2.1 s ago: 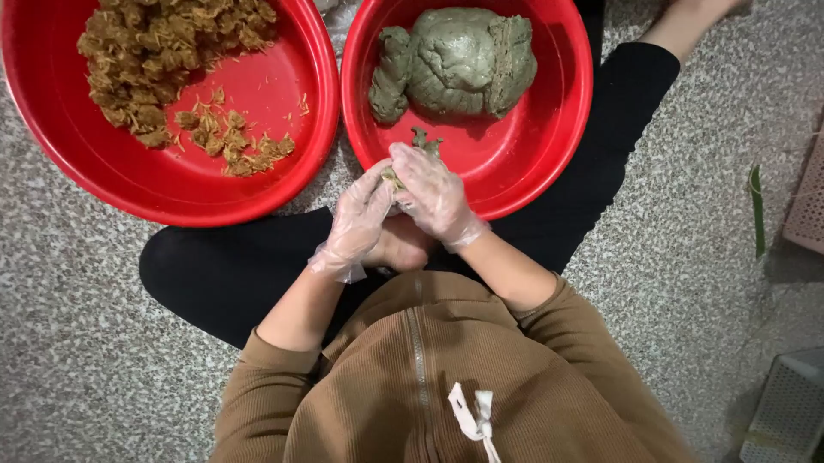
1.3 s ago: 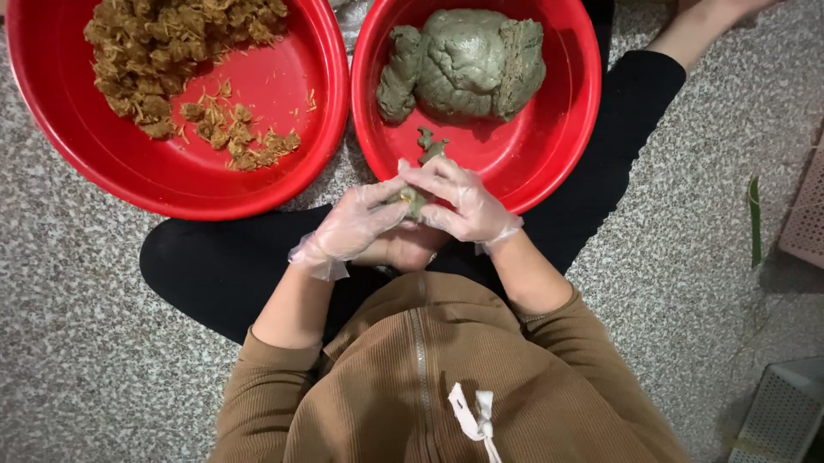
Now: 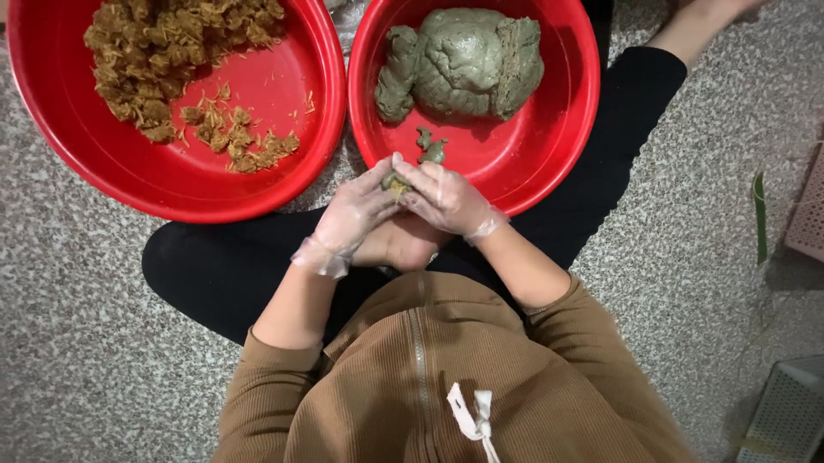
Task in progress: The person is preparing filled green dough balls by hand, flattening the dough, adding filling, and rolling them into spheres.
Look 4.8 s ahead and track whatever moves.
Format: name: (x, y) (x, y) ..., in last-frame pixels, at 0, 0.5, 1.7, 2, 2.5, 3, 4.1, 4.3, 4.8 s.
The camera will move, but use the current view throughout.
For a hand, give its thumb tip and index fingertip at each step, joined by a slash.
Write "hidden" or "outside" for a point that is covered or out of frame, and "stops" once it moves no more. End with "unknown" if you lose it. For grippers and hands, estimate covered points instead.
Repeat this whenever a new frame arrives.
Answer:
filled green dough ball: (395, 186) (404, 197) (404, 176) (413, 185) (402, 186) (404, 193) (410, 187) (413, 190) (417, 189)
left hand: (400, 203)/(400, 168) (401, 188)/(408, 163) (397, 182)/(397, 163) (399, 187)/(403, 169) (387, 180)/(402, 158) (383, 180)/(399, 175) (400, 204)/(397, 169) (417, 205)/(411, 180) (421, 207)/(419, 173)
right hand: (406, 198)/(394, 163) (414, 206)/(409, 180) (405, 196)/(401, 180) (404, 206)/(407, 162) (401, 225)/(405, 169) (397, 215)/(403, 177) (411, 214)/(424, 159) (412, 202)/(413, 170) (424, 190)/(419, 170)

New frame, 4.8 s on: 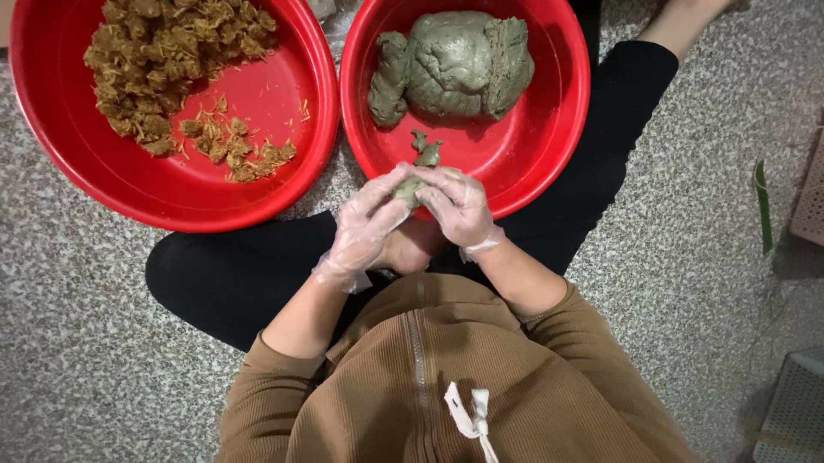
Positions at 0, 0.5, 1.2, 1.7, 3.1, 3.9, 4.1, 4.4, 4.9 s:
filled green dough ball: (409, 192) (406, 194) (411, 204) (407, 200) (390, 194) (389, 196) (394, 193) (390, 195) (399, 192)
left hand: (414, 210)/(411, 176) (418, 212)/(409, 180) (408, 223)/(407, 190) (420, 221)/(409, 189) (377, 173)/(406, 175) (373, 162)/(403, 168) (385, 183)/(407, 170) (383, 178)/(390, 154) (390, 184)/(394, 152)
right hand: (416, 193)/(411, 174) (409, 203)/(405, 178) (409, 218)/(406, 189) (415, 202)/(420, 186) (433, 171)/(437, 173) (411, 181)/(402, 164) (393, 204)/(388, 176) (385, 209)/(379, 176) (392, 205)/(394, 172)

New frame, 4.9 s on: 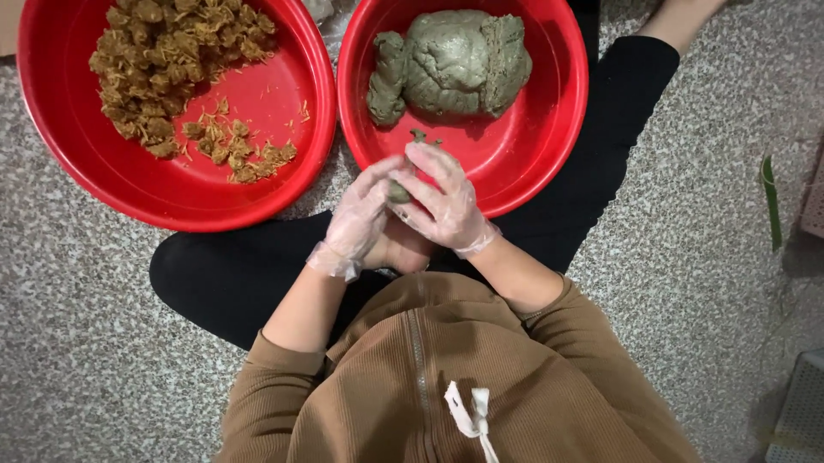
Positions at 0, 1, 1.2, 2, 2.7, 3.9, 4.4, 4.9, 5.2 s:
filled green dough ball: (399, 192) (404, 201) (400, 197) (399, 192) (399, 190) outside hidden hidden hidden
left hand: (390, 184)/(395, 152) (395, 199)/(399, 183) (399, 197)/(402, 179) (398, 190)/(401, 172) (401, 193)/(397, 174) outside unknown
right hand: (393, 204)/(394, 172) (399, 215)/(396, 183) (400, 207)/(397, 186) (405, 202)/(405, 193) (397, 204)/(401, 189) (497, 149)/(501, 145) (490, 133)/(492, 130) (474, 118)/(470, 106) (432, 178)/(429, 120)

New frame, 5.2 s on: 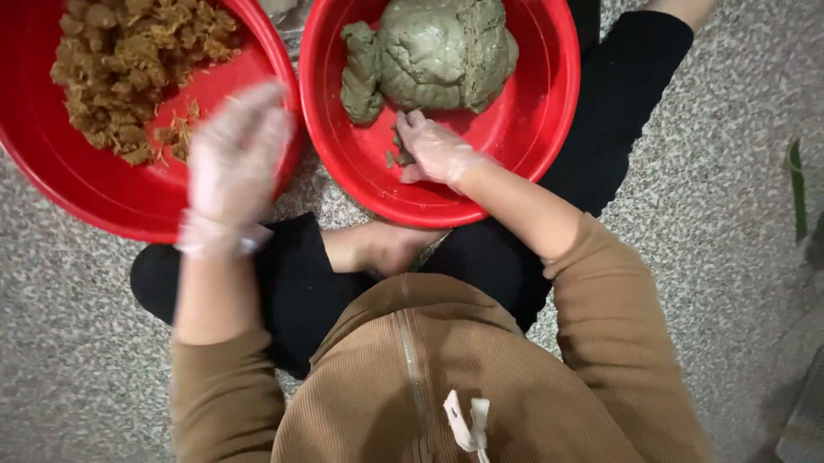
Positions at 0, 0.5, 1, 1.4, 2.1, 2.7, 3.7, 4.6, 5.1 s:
green dough piece: (402, 149) (392, 161) (377, 212) (400, 166) (367, 157) (408, 161) (437, 163) (384, 172) (376, 168)
left hand: (280, 118)/(277, 86) (338, 157)/(345, 140) (343, 164)/(378, 140) (393, 150)/(390, 136) (361, 156)/(371, 133) (403, 191)/(389, 149) (406, 192)/(402, 161) (399, 185)/(381, 144) (365, 171)/(367, 149)
right hand: (407, 178)/(401, 115) (380, 162)/(382, 147) (362, 229)/(361, 205) (406, 156)/(405, 135) (401, 143)/(409, 137) (399, 163)/(393, 152) (462, 129)/(441, 187) (386, 148)/(389, 107) (367, 181)/(361, 158)

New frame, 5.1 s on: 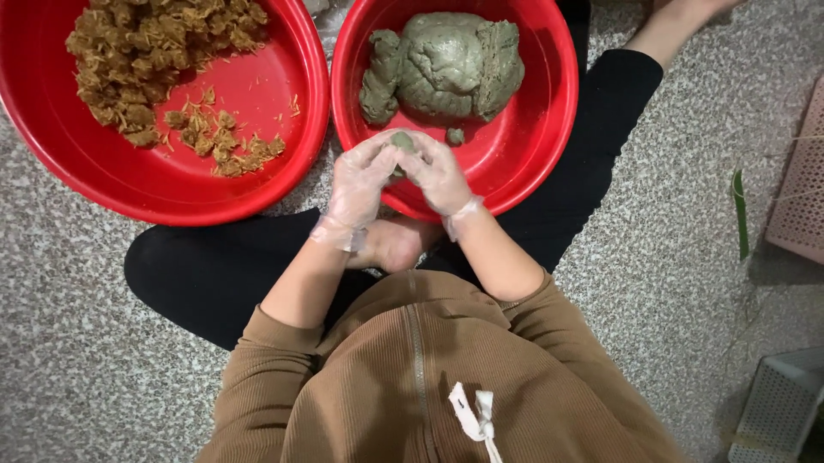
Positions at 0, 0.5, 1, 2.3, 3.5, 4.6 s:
green dough piece: (402, 149) (362, 142) (96, 159) (228, 118) (93, 148) (155, 125)
clump of brown shredded filling: hidden (257, 151) (257, 151) (240, 120) (96, 146) (166, 121)
left hand: (395, 148)/(397, 129) (345, 137)/(362, 121) (84, 160)/(70, 137) (241, 130)/(233, 95) (89, 151)/(85, 128) (128, 134)/(142, 110)
right hand: (394, 160)/(389, 138) (349, 167)/(350, 121) (224, 100)/(211, 73) (251, 136)/(225, 114) (255, 114)/(232, 83) (250, 128)/(246, 122)

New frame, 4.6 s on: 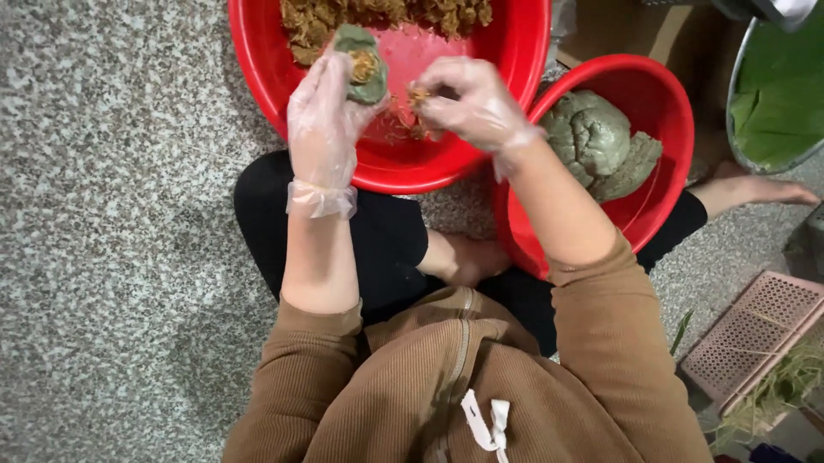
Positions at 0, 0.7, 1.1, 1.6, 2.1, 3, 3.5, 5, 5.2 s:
green dough piece: (359, 66) (406, 81) (428, 99) (428, 106) (444, 128) (454, 150) (442, 154) (447, 145) (446, 140)
clump of brown shredded filling: (363, 66) (405, 82) (425, 99) (425, 104) (440, 125) (447, 158) hidden (444, 159) (443, 156)
pinch of brown shredded filling: (418, 95) (433, 100) (433, 116) (440, 126) hidden hidden hidden hidden hidden
left hand: (336, 62)/(351, 44) (410, 102)/(404, 58) (426, 113)/(431, 79) (424, 116)/(427, 82) (443, 140)/(449, 107) (451, 177)/(460, 122) (446, 176)/(453, 128) (436, 146)/(443, 106) (437, 142)/(445, 105)
right hand: (418, 108)/(419, 101) (433, 117)/(421, 84) (435, 122)/(441, 118) (460, 136)/(441, 111) (454, 151)/(459, 139) (456, 178)/(475, 127) (453, 181)/(458, 139) (468, 173)/(475, 142) (462, 165)/(470, 136)

